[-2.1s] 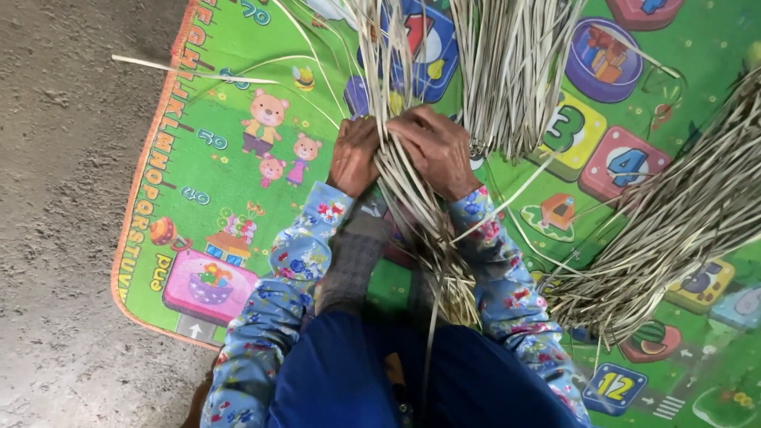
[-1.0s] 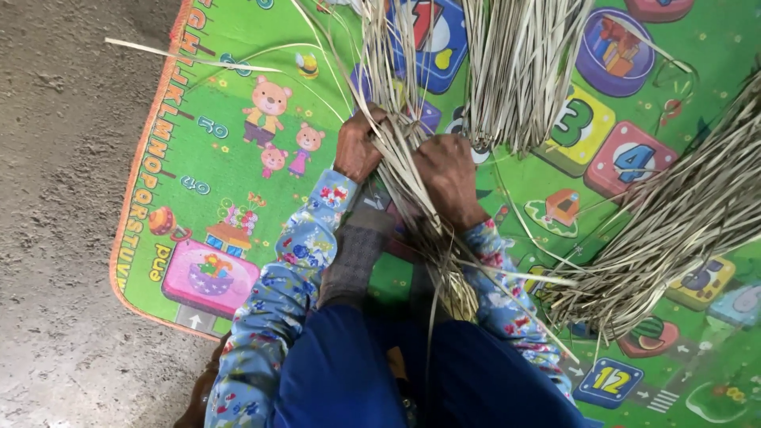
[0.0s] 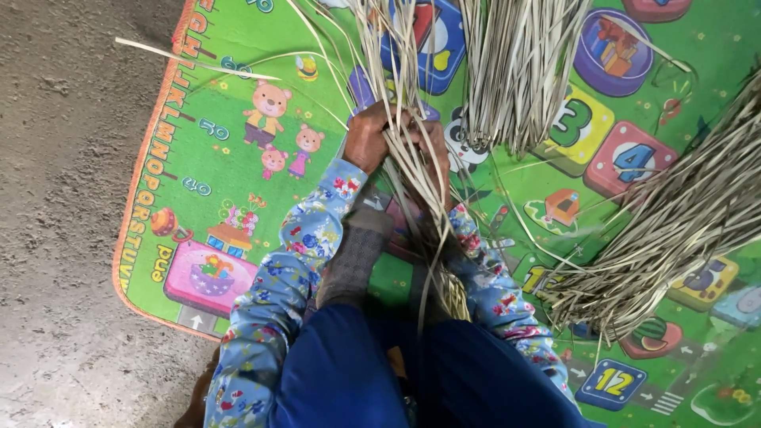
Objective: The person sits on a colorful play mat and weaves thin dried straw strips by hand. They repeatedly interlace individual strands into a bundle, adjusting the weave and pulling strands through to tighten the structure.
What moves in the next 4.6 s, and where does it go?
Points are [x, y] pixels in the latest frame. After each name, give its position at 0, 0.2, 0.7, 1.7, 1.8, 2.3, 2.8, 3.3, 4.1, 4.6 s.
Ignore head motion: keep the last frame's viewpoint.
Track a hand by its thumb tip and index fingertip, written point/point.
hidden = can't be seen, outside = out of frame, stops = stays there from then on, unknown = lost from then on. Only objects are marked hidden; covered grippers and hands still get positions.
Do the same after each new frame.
left hand: [417, 126]/[408, 119] [411, 119]/[403, 120] [405, 126]/[403, 117] [361, 6]/[354, 15] [388, 62]/[364, 56] [404, 117]/[397, 116] [401, 115]/[393, 105] [405, 117]/[399, 112] [412, 125]/[396, 121] [410, 123]/[395, 123]
right hand: [379, 157]/[398, 134] [387, 158]/[397, 141] [378, 146]/[408, 133] [430, 148]/[430, 150] [430, 147]/[426, 151] [475, 138]/[512, 127] [443, 137]/[454, 120] [410, 141]/[413, 137] [403, 156]/[400, 151] [453, 138]/[466, 127]

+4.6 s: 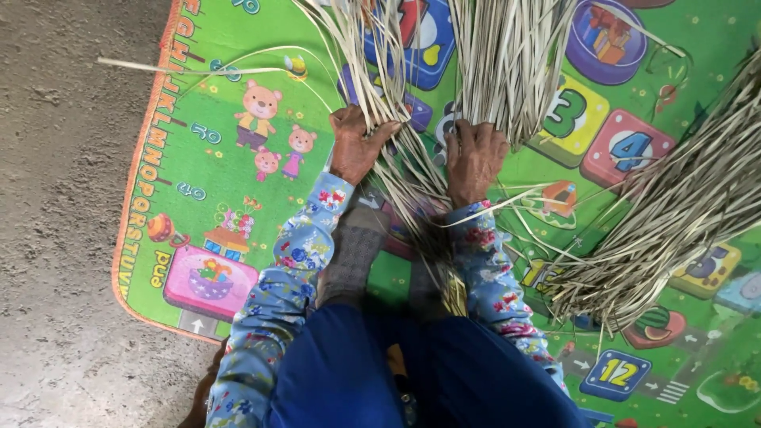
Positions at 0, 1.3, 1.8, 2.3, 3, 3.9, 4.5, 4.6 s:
partly woven bundle of straw strips: [388, 125] [396, 138] [385, 134] [381, 136] [381, 133] [381, 135] stops
left hand: [401, 121]/[386, 121] [420, 133]/[421, 125] [347, 112]/[351, 112] [347, 137]/[345, 141] [369, 130]/[368, 127] [365, 130]/[364, 130] [364, 138]/[364, 134] [363, 141]/[366, 136]
right hand: [446, 134]/[459, 122] [421, 147]/[424, 147] [417, 135]/[415, 132] [397, 132]/[398, 132] [394, 119]/[396, 121] [387, 145]/[371, 132] [381, 146]/[369, 138] [380, 155]/[370, 142]

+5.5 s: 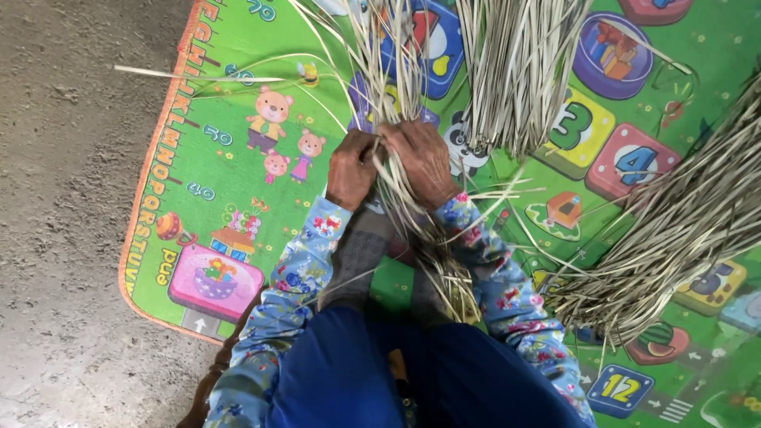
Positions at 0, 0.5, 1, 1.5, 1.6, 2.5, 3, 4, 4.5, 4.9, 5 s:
left hand: [381, 146]/[381, 143] [376, 144]/[384, 137] [385, 151]/[382, 147] [379, 149]/[385, 139] [379, 147]/[386, 140] [381, 146]/[388, 139] [388, 152]/[389, 151] [395, 142]/[390, 138] [402, 150]/[403, 139] [402, 116]/[403, 111] [399, 109]/[400, 104]
right hand: [386, 142]/[381, 128] [391, 166]/[380, 155] [393, 144]/[383, 132] [396, 168]/[384, 156] [393, 161]/[381, 150] [399, 171]/[385, 157] [399, 140]/[381, 133] [421, 158]/[423, 159] [379, 186]/[408, 174] [399, 165]/[400, 172] [397, 160]/[397, 168]

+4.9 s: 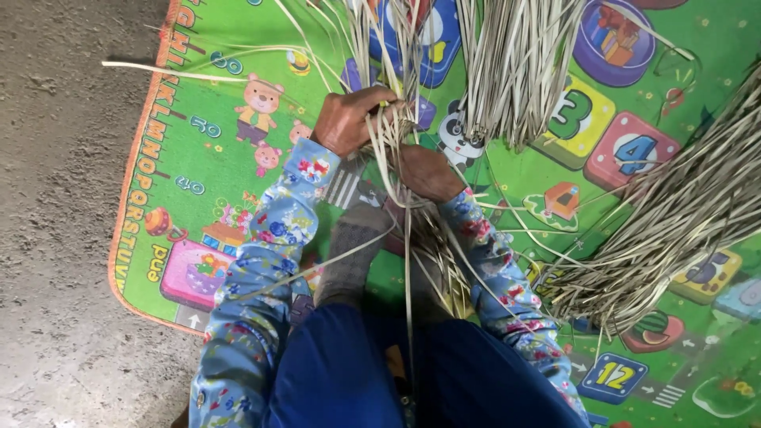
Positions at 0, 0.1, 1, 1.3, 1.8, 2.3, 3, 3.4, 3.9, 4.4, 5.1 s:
left hand: [395, 106]/[396, 100] [391, 98]/[393, 93] [401, 127]/[380, 126] [392, 121]/[371, 124] [396, 124]/[374, 116] [360, 116]/[350, 112] [406, 122]/[409, 122] [389, 105]/[392, 98] [404, 123]/[409, 138] [394, 117]/[405, 115] [344, 128]/[344, 149]
right hand: [392, 156]/[394, 163] [390, 151]/[391, 159] [382, 167]/[402, 167] [429, 205]/[439, 180] [423, 177]/[440, 154] [461, 124]/[471, 117] [414, 144]/[412, 140] [403, 131]/[403, 126] [433, 130]/[425, 125] [431, 133]/[420, 129] [425, 119]/[423, 119]

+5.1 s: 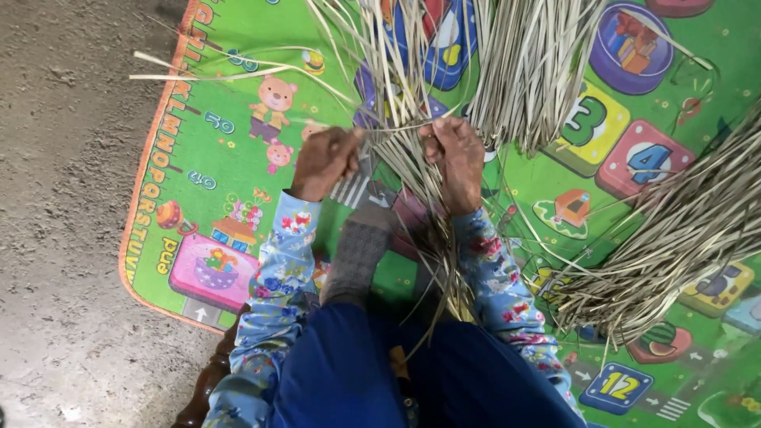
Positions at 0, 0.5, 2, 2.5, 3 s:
left hand: [359, 129]/[358, 150] [381, 133]/[378, 129] [382, 137]/[384, 131] stops
right hand: [440, 122]/[437, 122] [413, 122]/[417, 117] [390, 127]/[385, 101] [396, 138]/[389, 137] [401, 140]/[385, 129]

